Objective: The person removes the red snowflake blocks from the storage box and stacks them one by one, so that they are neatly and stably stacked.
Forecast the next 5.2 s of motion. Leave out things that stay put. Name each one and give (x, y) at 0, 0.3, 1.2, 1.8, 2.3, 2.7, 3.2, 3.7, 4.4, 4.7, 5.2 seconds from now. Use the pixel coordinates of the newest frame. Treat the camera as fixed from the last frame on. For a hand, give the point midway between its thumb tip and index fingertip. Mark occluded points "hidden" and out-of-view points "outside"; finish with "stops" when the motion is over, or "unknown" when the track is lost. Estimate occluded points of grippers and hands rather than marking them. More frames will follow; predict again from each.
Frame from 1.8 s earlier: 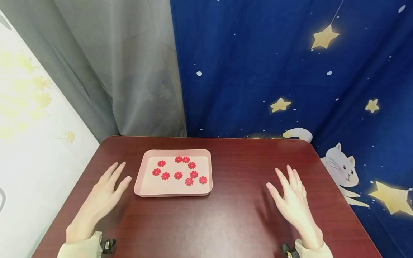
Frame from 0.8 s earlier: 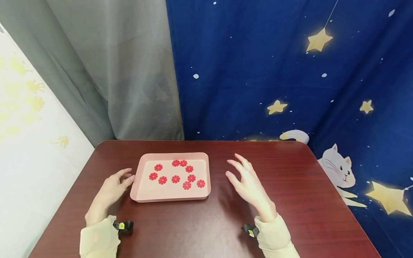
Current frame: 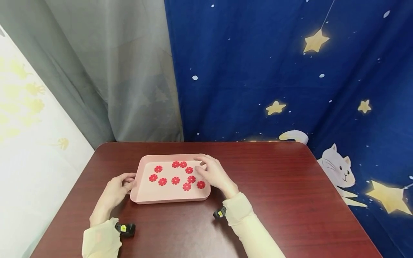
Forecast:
red snowflake block: (189, 171) (189, 171) (188, 170) (188, 171) (185, 170) (184, 166) (204, 161) (237, 166) (242, 172) (239, 173) (237, 174)
right hand: (191, 163) (187, 162) (185, 172) (184, 173) (181, 173) (182, 167) (202, 162) (235, 167) (241, 173) (239, 174) (238, 174)

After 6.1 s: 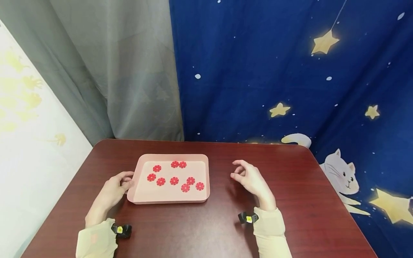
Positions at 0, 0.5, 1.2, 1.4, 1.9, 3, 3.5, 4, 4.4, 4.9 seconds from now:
red snowflake block: (190, 181) (190, 181) (190, 181) (190, 180) (189, 181) (201, 170) (227, 169) (238, 175) stops
right hand: (229, 170) (210, 172) (184, 182) (185, 183) (185, 185) (195, 174) (222, 171) (234, 176) stops

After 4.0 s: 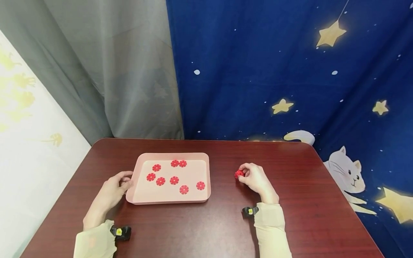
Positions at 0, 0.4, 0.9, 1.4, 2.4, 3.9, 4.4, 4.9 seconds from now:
right hand: (235, 175) (235, 175) (234, 175) (234, 176) (230, 166) (168, 180) (171, 182) (171, 184)

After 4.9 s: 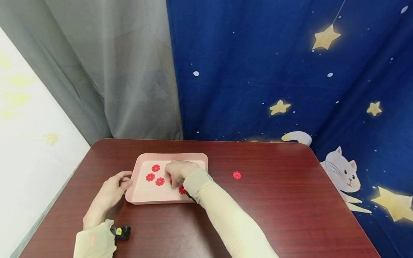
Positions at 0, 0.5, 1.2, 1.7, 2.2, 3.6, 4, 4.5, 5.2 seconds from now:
red snowflake block: (171, 181) (169, 180) (166, 166) (197, 163) (231, 167) (237, 174) stops
right hand: (171, 184) (168, 184) (161, 168) (192, 164) (227, 168) (233, 176) (232, 175) (230, 167) (184, 162)

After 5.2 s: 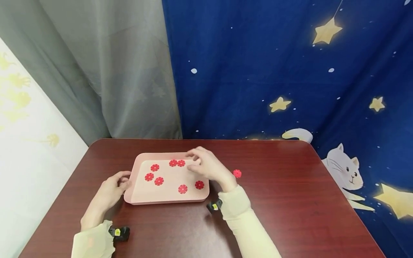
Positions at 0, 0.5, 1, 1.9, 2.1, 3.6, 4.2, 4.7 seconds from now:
red snowflake block: (159, 181) (159, 181) (159, 181) (157, 180) (157, 178) (237, 166) (241, 171) (238, 171)
right hand: (183, 162) (160, 167) (154, 183) (153, 185) (153, 184) (232, 167) (235, 170) (232, 171)

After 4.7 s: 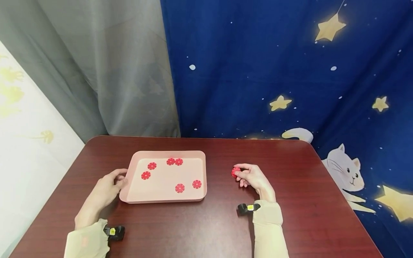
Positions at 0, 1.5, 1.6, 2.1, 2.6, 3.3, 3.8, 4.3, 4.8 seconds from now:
red snowflake block: (179, 188) (179, 188) (179, 188) (179, 188) (180, 189) (180, 190) (181, 179) (203, 168) (232, 167)
right hand: (230, 171) (206, 160) (198, 161) (176, 187) (177, 191) (179, 192) (180, 182) (200, 171) (229, 170)

